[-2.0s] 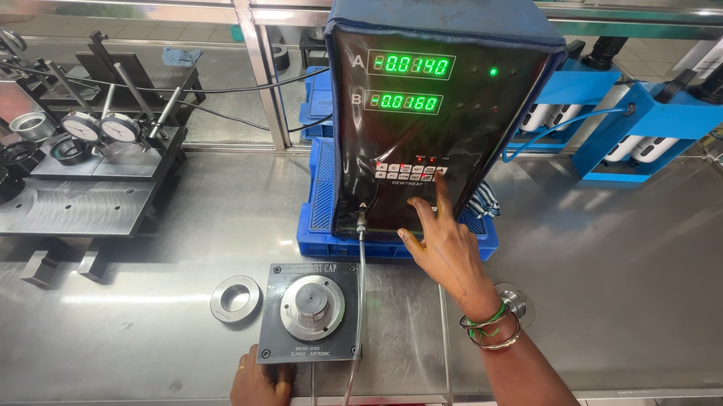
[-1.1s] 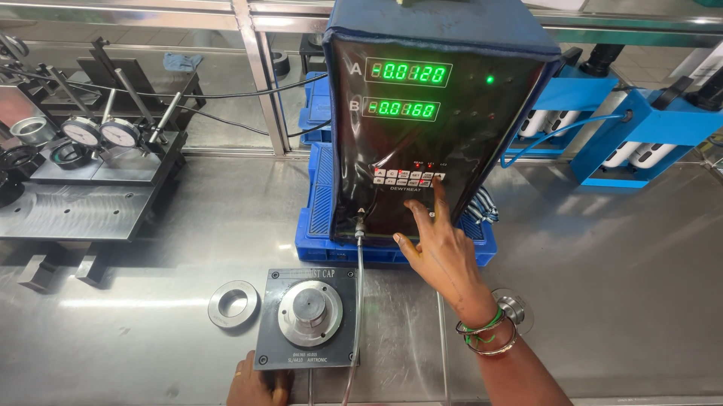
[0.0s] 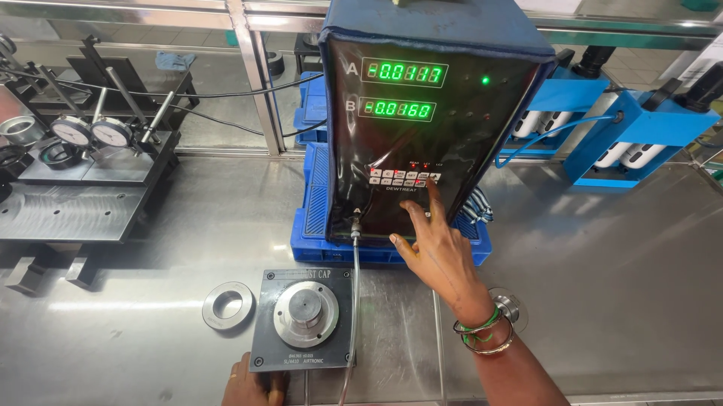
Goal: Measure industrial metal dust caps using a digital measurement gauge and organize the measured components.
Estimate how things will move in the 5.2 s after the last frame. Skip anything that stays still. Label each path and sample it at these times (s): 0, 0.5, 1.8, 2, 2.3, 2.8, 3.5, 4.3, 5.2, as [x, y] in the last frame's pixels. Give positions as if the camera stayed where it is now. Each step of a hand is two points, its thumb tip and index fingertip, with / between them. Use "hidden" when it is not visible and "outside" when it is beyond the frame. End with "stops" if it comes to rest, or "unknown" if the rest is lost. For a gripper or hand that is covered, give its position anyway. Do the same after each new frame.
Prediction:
right hand: [393, 238]/[404, 206] [395, 239]/[404, 207] [400, 235]/[411, 206] [389, 248]/[398, 220] [361, 259]/[363, 225] [353, 252]/[353, 217] [398, 240]/[406, 209] stops

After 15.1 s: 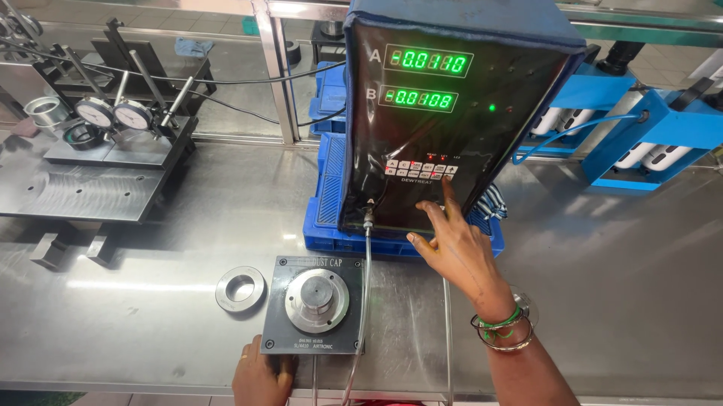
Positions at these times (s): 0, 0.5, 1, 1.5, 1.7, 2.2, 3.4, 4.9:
right hand: [411, 237]/[420, 208] [412, 237]/[421, 207] [410, 237]/[420, 206] [413, 234]/[423, 205] [420, 257]/[427, 239] [518, 297]/[530, 288] [461, 323]/[472, 313] [376, 245]/[379, 227]

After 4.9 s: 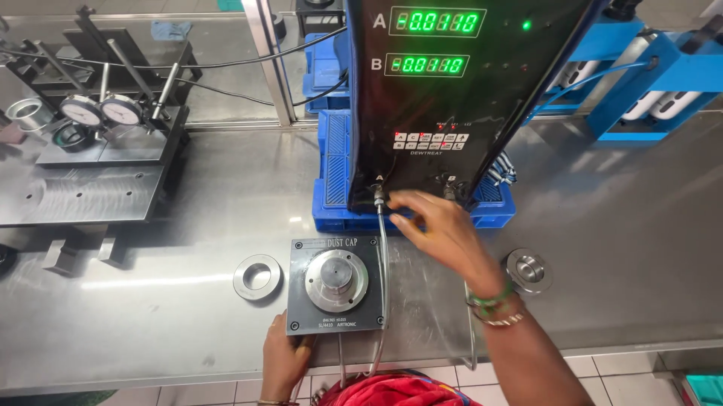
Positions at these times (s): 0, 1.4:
steel ring gauge: [528, 270] [361, 269]
left hand: [313, 330]/[303, 315] [294, 252]/[309, 250]
right hand: [397, 220]/[398, 201] [354, 302]/[370, 249]

